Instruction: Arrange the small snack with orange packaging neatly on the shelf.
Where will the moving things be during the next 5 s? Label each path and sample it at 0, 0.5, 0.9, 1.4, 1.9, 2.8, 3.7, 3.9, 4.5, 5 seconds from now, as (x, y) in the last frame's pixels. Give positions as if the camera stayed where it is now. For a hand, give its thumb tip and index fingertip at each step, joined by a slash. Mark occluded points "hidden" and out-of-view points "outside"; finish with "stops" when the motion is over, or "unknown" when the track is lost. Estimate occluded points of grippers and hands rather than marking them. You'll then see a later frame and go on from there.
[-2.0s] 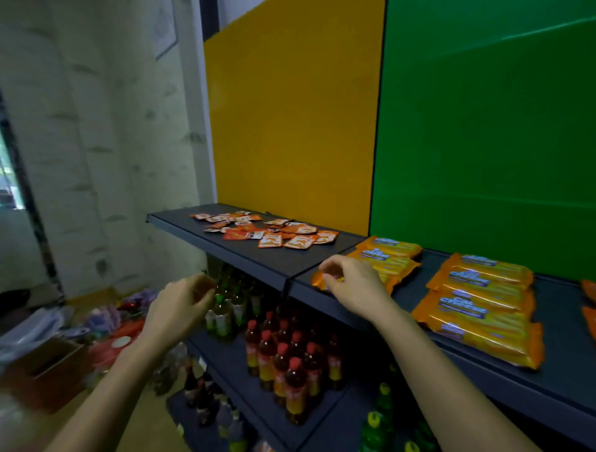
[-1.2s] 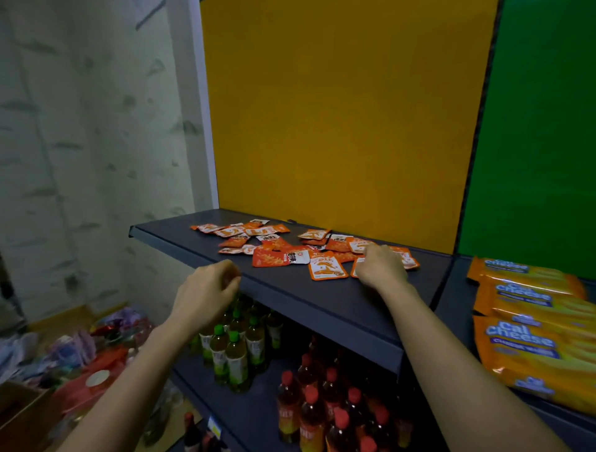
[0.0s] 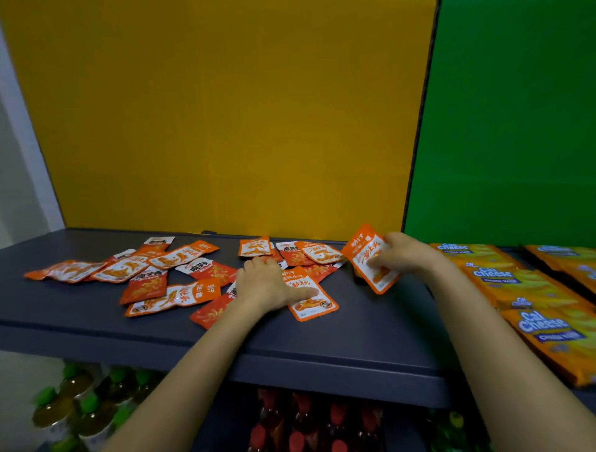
small orange snack packet: (371, 259) (319, 248) (318, 243) (367, 258) (367, 263) (381, 250) outside hidden hidden outside
small orange snack packet: (320, 253) hidden hidden hidden hidden hidden hidden hidden hidden outside
small orange snack packet: (310, 297) (291, 277) (272, 259) (259, 231) (261, 246) (282, 208) outside outside outside outside
small orange snack packet: (255, 247) (255, 247) (255, 247) hidden hidden (292, 230) outside outside outside outside
left hand: (315, 289)/(269, 261) (301, 276)/(261, 229) (279, 252)/(271, 243) (262, 229)/(259, 229) (261, 240)/(232, 235) (288, 205)/(275, 199) outside outside outside outside
right hand: (370, 262)/(369, 257) (318, 249)/(325, 252) (319, 245)/(322, 244) (364, 257)/(373, 256) (365, 262)/(381, 256) (373, 247)/(383, 241) outside unknown

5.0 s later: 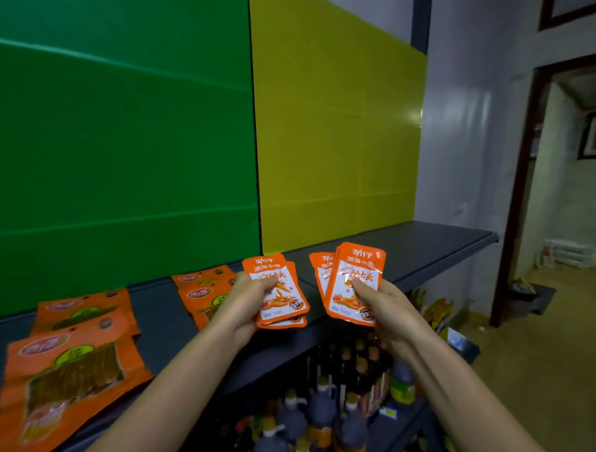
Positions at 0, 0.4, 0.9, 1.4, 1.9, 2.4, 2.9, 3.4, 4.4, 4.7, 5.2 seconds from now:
small orange snack packet: (356, 283) (332, 253) (324, 239) (287, 260) (277, 261) stops
small orange snack packet: (323, 273) (318, 248) (307, 241) (275, 246) (274, 251) (286, 247) (302, 261) (301, 274) (301, 270) stops
small orange snack packet: hidden hidden hidden hidden hidden hidden (267, 251) (271, 256) (323, 270) (325, 290) (327, 291)
small orange snack packet: (277, 289) (300, 261) hidden hidden hidden hidden hidden hidden (267, 261) (268, 257) (307, 257)
left hand: (280, 279)/(283, 277) (302, 248)/(308, 254) (294, 240)/(295, 240) (264, 245)/(266, 249) (264, 248)/(263, 252) (276, 244)/(277, 247) (260, 249)/(264, 250) (265, 252)/(267, 255) (265, 254)/(273, 255) (268, 250)/(274, 253) (308, 251)/(312, 253)
right hand: (347, 278)/(338, 278) (326, 247)/(322, 246) (321, 237)/(316, 237) (287, 258)/(288, 262) (278, 258)/(286, 253) (277, 244)/(277, 244) (299, 257)/(296, 254) (297, 266)/(300, 258) (324, 264)/(328, 260) (324, 277)/(328, 268) (324, 246)/(329, 259)

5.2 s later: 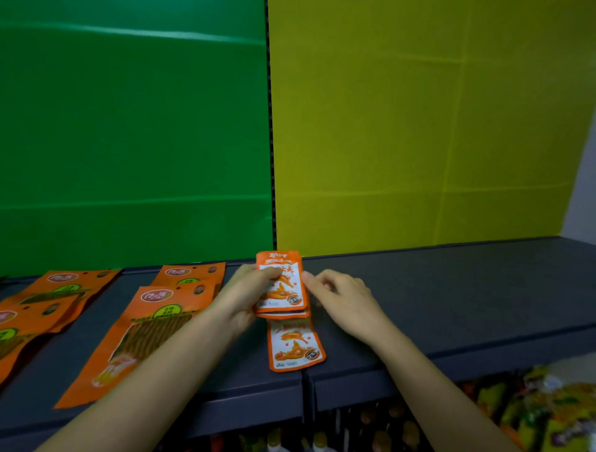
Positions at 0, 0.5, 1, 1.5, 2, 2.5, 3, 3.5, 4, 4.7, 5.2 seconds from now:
small orange snack packet: (280, 281) (346, 259) (338, 266) (341, 263) (341, 263) (341, 263) (341, 263) hidden hidden hidden hidden
small orange snack packet: hidden (306, 273) (324, 283) (353, 280) (356, 287) (359, 290) (359, 290) hidden hidden hidden hidden
left hand: (285, 272)/(288, 277) (295, 270)/(301, 268) (316, 280)/(311, 268) (341, 279)/(342, 273) (349, 280)/(341, 285) (331, 258)/(317, 258) outside unknown
right hand: (300, 272)/(311, 292) (346, 258)/(355, 272) (341, 262)/(352, 268) (349, 255)/(361, 259) (384, 263)/(392, 267) (369, 255)/(373, 259) (181, 300)/(176, 298) outside unknown

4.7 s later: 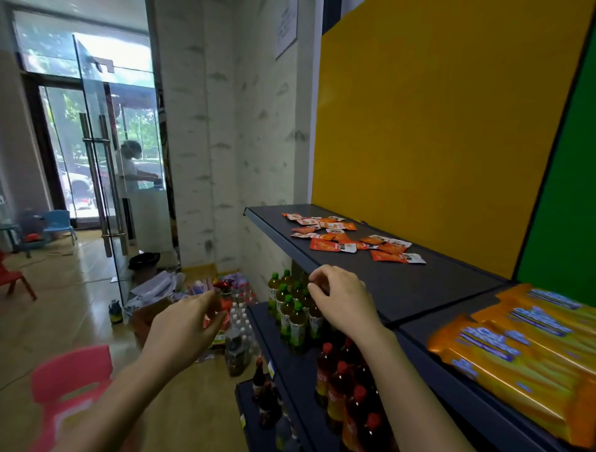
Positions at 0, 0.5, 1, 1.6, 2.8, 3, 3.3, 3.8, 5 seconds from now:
small orange snack packet: hidden (337, 226) (337, 226) (336, 226) (352, 218) (337, 224) (333, 237) (350, 242) (391, 259)
small orange snack packet: hidden (291, 215) (291, 215) (291, 214) (317, 218) (321, 221) (321, 219) (324, 212) (326, 229)
left hand: (229, 305)/(221, 310) (224, 242)/(223, 243) (251, 226)/(248, 228) (289, 209)/(284, 218) (312, 218)/(313, 216) (316, 219)/(318, 212) (313, 221)/(320, 213) (314, 219)/(318, 217) (313, 232)/(321, 228)
right hand: (311, 277)/(309, 273) (290, 228)/(292, 228) (311, 217)/(313, 221) (331, 216)/(337, 219) (335, 207)/(350, 206) (324, 210)/(334, 208) (321, 223)/(332, 220) (339, 228)/(348, 227) (374, 241)/(389, 245)

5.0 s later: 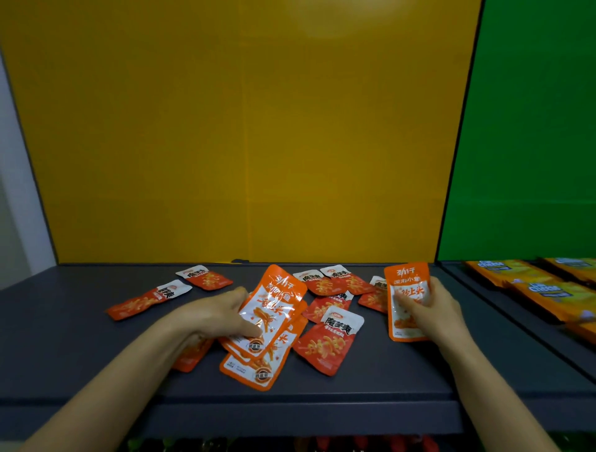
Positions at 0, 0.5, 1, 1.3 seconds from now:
small orange snack packet: (410, 301) (411, 298) outside outside
small orange snack packet: (270, 309) (236, 283) (454, 286) outside
small orange snack packet: hidden (261, 286) (496, 305) hidden
small orange snack packet: (262, 359) (256, 317) (492, 342) outside
left hand: (263, 332)/(256, 313) (246, 305)/(253, 291) (470, 312)/(469, 292) outside
right hand: (394, 290)/(406, 285) (397, 284)/(406, 277) outside outside

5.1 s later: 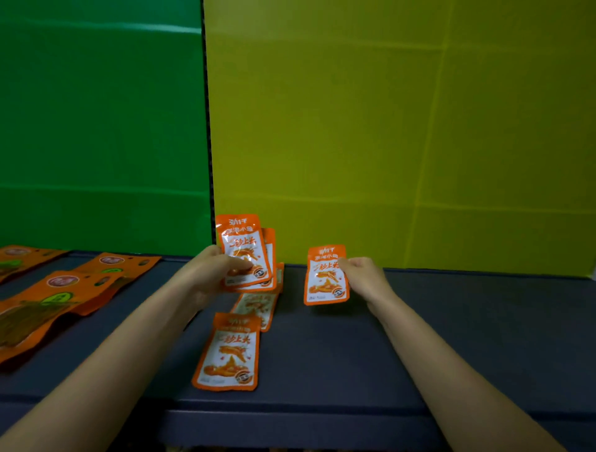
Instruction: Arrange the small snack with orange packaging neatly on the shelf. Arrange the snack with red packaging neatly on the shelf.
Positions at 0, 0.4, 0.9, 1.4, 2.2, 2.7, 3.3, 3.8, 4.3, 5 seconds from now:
small orange snack packet: (243, 251) (260, 259) (290, 275) (349, 320) (334, 299) (333, 306) (346, 315) hidden hidden hidden
small orange snack packet: (265, 275) (265, 294) (296, 316) (334, 359) (344, 360) (348, 357) (354, 354) hidden hidden hidden
left hand: (251, 269)/(257, 263) (260, 279)/(263, 273) (293, 295)/(288, 279) (352, 335)/(331, 314) (337, 335)/(317, 329) (339, 325)/(313, 330) (91, 338)/(86, 332) outside unknown
right hand: (337, 259)/(337, 282) (339, 261)/(343, 280) (333, 232)/(331, 261) (346, 292)/(351, 289) (339, 278)/(346, 277) (340, 282)/(351, 286) (203, 310)/(192, 299) outside outside outside

